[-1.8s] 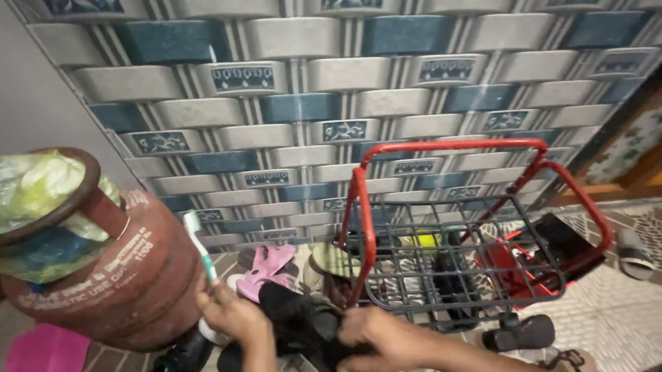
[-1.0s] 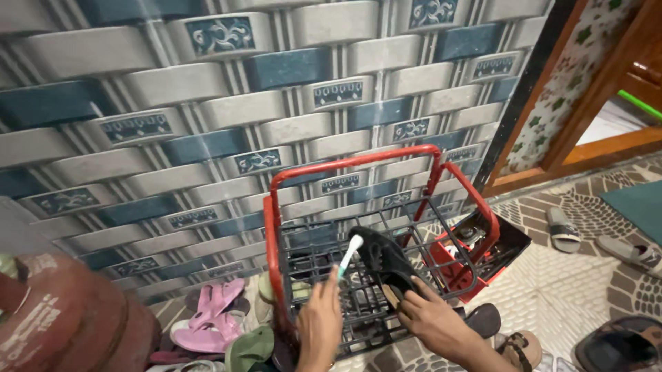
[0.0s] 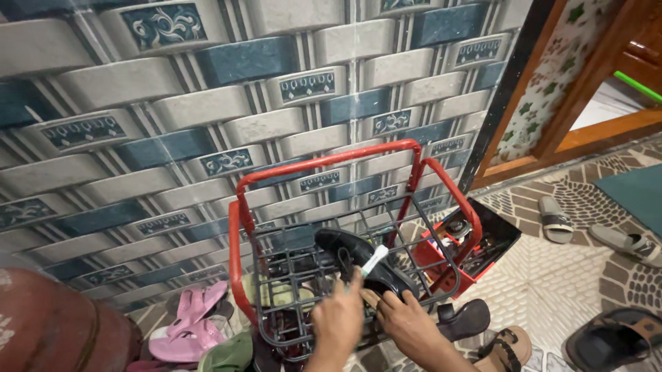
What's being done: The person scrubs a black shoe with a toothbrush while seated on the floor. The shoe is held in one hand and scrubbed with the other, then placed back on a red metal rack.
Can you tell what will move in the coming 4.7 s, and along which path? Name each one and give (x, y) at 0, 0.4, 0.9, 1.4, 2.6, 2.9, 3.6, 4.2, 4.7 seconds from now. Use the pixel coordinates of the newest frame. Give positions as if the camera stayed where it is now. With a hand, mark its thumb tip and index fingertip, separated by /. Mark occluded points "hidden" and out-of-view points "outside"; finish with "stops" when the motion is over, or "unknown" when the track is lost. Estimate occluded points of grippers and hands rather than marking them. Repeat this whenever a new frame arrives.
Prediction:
black lace-up shoe: (364, 266) (362, 265) (373, 258) (376, 258) (367, 257) (378, 256) (383, 268) (390, 266) (393, 264)
white and green toothbrush: (362, 274) (376, 283) (319, 250) (313, 252) (343, 262) (344, 264) (321, 252) (323, 259) (364, 278)
left hand: (352, 293)/(355, 267) (361, 297)/(363, 273) (314, 264)/(312, 249) (310, 271)/(311, 256) (335, 272)/(338, 259) (339, 279)/(338, 262) (317, 269)/(315, 252) (319, 276)/(316, 258) (358, 301)/(355, 276)
right hand: (390, 322)/(386, 313) (392, 321)/(389, 312) (409, 303)/(403, 284) (416, 302)/(417, 286) (421, 285)/(415, 274) (414, 280)/(423, 275) (426, 271)/(425, 274) (435, 263)/(430, 263) (439, 259)/(434, 257)

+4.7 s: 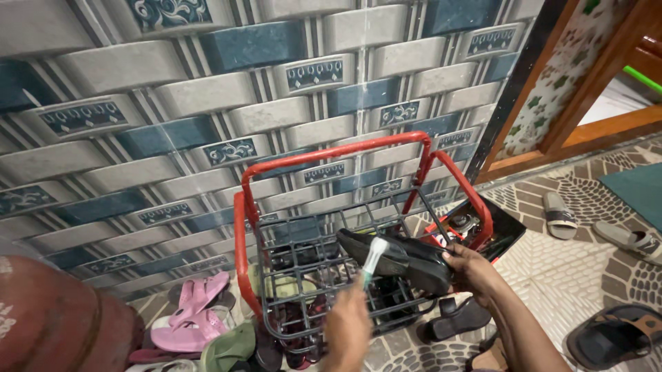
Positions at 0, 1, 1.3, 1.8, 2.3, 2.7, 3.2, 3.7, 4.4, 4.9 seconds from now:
black lace-up shoe: (397, 258) (387, 259) (375, 256) (374, 248) (388, 242) (389, 241) (386, 238) (386, 240) (375, 254) (364, 253)
white and green toothbrush: (367, 273) (354, 259) (347, 253) (379, 267) (374, 267) (349, 254) (378, 276) (396, 280) (329, 253) (310, 250)
left hand: (361, 295)/(358, 270) (350, 287)/(346, 259) (340, 277)/(338, 253) (370, 284)/(371, 261) (365, 291)/(365, 267) (342, 280)/(342, 255) (368, 305)/(367, 273) (383, 307)/(386, 277) (329, 274)/(326, 251) (309, 272)/(306, 252)
right hand: (444, 255)/(439, 253) (428, 260)/(428, 263) (412, 270)/(412, 263) (409, 268)/(411, 259) (426, 253)/(424, 256) (426, 253)/(424, 257) (422, 256)/(422, 258) (420, 258)/(421, 262) (411, 280)/(420, 270) (420, 280)/(415, 270)

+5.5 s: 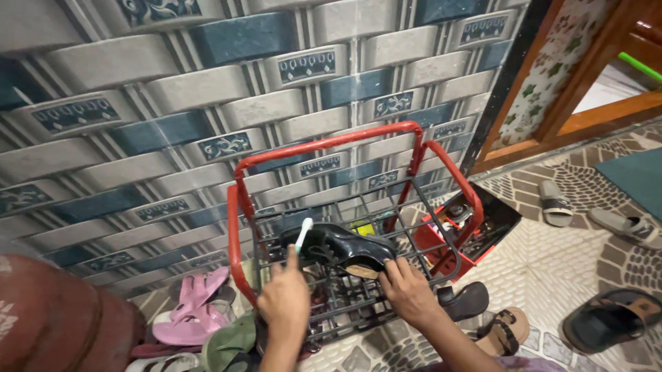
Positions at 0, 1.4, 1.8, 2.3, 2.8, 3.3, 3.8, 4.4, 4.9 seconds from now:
black lace-up shoe: (341, 248) (350, 228) (361, 226) (373, 226) (377, 223) (351, 229) stops
white and green toothbrush: (299, 246) (354, 261) (328, 244) (352, 255) (370, 270) (341, 269) (351, 263) (351, 252) (351, 244)
left hand: (294, 273)/(291, 246) (346, 282)/(348, 259) (320, 268)/(319, 248) (344, 281)/(343, 255) (357, 302)/(365, 267) (328, 297)/(333, 266) (349, 282)/(345, 272) (369, 249)/(362, 249) (354, 258)/(352, 260)
right hand: (387, 285)/(384, 272) (380, 274)/(385, 267) (376, 264)/(388, 263) (403, 244)/(396, 252) (403, 241)/(395, 249) (384, 282)/(379, 272) (362, 284)/(367, 267) (371, 279)/(379, 257) (367, 283)/(375, 248)

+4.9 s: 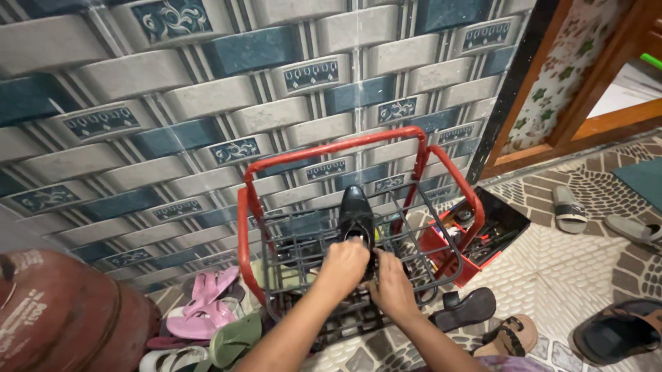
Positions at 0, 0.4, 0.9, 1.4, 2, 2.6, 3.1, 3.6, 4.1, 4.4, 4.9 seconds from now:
black lace-up shoe: (357, 227) (356, 227) (354, 223) (346, 231) (340, 229) (348, 233) (380, 209) (403, 224) (396, 242) (375, 248) (389, 236)
white and green toothbrush: (355, 243) (347, 254) (342, 244) (331, 265) (325, 244) (303, 264) (302, 250) (314, 245) (318, 237) (323, 239) (374, 259)
left hand: (358, 256)/(356, 258) (342, 256)/(344, 255) (354, 270)/(350, 268) (328, 269)/(330, 258) (311, 247)/(316, 243) (291, 279)/(294, 282) (290, 270)/(296, 271) (301, 264)/(307, 264) (308, 260)/(309, 247) (317, 260)/(317, 240) (363, 285)/(365, 261)
right hand: (370, 281)/(378, 247) (364, 283)/(366, 249) (363, 276)/(368, 238) (358, 282)/(362, 238) (361, 277)/(364, 236) (376, 256)/(379, 238) (415, 222)/(416, 206) (437, 236)/(430, 237) (423, 243)/(426, 243) (404, 259)/(408, 252) (417, 240)/(424, 247)

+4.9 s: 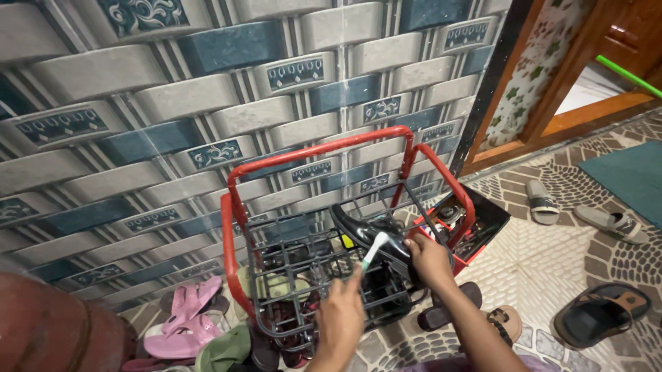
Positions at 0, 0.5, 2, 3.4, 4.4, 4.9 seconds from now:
black lace-up shoe: (379, 238) (382, 242) (377, 247) (340, 256) (347, 256) (342, 250)
white and green toothbrush: (366, 262) (333, 250) (351, 250) (297, 245) (295, 257) (298, 242)
left hand: (356, 291)/(357, 265) (326, 281)/(325, 252) (344, 285)/(346, 255) (295, 270)/(295, 246) (292, 277)/(290, 256) (297, 258)/(296, 241)
right hand: (407, 240)/(414, 246) (409, 240)/(414, 246) (406, 247)/(396, 243) (384, 300)/(381, 286) (381, 297)/(384, 272) (378, 294)/(375, 268)

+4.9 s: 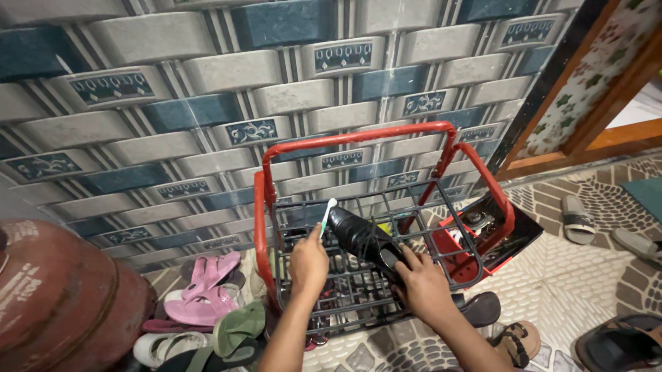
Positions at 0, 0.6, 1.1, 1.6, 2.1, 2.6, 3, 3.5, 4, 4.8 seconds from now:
black lace-up shoe: (366, 241) (366, 241) (370, 244) (367, 241) (371, 242) (374, 239) (377, 234) (371, 236) (381, 231) (386, 222)
white and green toothbrush: (323, 226) (347, 256) (323, 232) (340, 235) (343, 251) (325, 242) (359, 243) (297, 226) (342, 230) (408, 270)
left hand: (319, 242)/(320, 225) (337, 271)/(340, 253) (316, 251)/(321, 236) (323, 250)/(331, 232) (328, 264)/(334, 245) (320, 260)/(323, 241) (345, 272)/(355, 241) (296, 239)/(293, 223) (334, 253)/(337, 232) (388, 304)/(400, 272)
right hand: (397, 289)/(398, 264) (394, 287)/(396, 262) (395, 290)/(398, 262) (394, 294)/(401, 262) (402, 283)/(417, 249) (397, 272)/(415, 248) (392, 266)/(413, 247) (393, 273)/(411, 249) (398, 266)/(412, 250) (400, 249)/(413, 245)

